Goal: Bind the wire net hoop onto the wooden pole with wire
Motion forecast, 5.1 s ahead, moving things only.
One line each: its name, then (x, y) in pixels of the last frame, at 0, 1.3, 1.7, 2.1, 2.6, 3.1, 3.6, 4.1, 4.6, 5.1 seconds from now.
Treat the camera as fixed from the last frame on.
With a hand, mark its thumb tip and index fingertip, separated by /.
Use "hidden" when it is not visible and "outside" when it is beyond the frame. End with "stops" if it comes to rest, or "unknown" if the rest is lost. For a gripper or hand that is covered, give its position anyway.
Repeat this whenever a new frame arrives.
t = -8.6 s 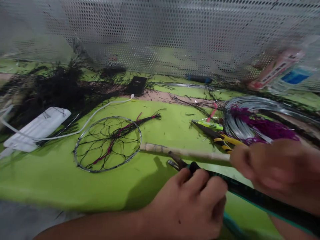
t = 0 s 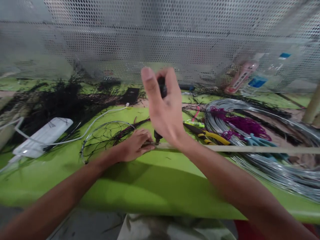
green and black pliers: (161, 110) (144, 110) (162, 118) (179, 110) (178, 109) (203, 139) (184, 127) (175, 137) (174, 137) (168, 138)
wooden pole with wire net hoop: (205, 148) hidden (203, 147) (194, 148) (194, 148) (194, 148) (194, 148) (179, 149) (178, 151) (178, 152)
right hand: (134, 77)/(151, 91) (133, 100)/(130, 99) (168, 75)/(164, 73) (196, 74)/(203, 50) (201, 102)/(190, 84) (203, 163)/(189, 149) (196, 130)/(188, 123) (187, 136)/(177, 128) (189, 128)/(177, 129) (181, 127)/(162, 127)

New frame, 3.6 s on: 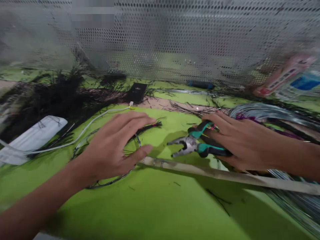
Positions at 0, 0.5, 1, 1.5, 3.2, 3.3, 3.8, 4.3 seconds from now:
green and black pliers: (201, 141) (187, 152) (187, 153) (180, 155) (196, 125) (186, 125) (179, 129) (179, 129)
wooden pole with wire net hoop: (202, 171) (192, 171) (190, 172) (189, 173) (194, 173) (192, 172) (189, 171) (188, 171)
left hand: (149, 147)/(154, 125) (151, 164)/(149, 160) (149, 165)/(151, 161) (151, 166)/(151, 162) (152, 167)/(151, 164) (151, 166)/(151, 164) (149, 166)/(149, 166) (148, 165)/(149, 166)
right hand: (218, 148)/(207, 135) (204, 152)/(191, 140) (209, 143)/(191, 143) (198, 141)/(172, 138) (205, 124)/(185, 118) (200, 125)/(187, 117) (164, 161)/(166, 166) (161, 162)/(165, 167)

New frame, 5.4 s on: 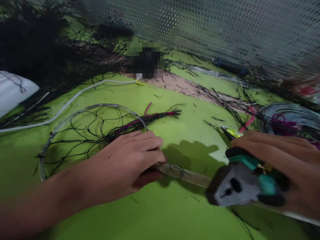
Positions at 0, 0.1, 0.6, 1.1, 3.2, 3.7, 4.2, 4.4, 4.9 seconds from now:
green and black pliers: (250, 179) (221, 172) (223, 170) (240, 133) (230, 131) stops
wooden pole with wire net hoop: (205, 181) (216, 187) (216, 189) (219, 188) outside outside hidden hidden outside
left hand: (161, 171)/(160, 170) (162, 171)/(163, 168) (161, 170)/(163, 166) (162, 168)/(175, 165) unknown
right hand: (235, 171)/(223, 157) (231, 170)/(219, 160) (238, 163)/(216, 154) (231, 144)/(226, 133) unknown

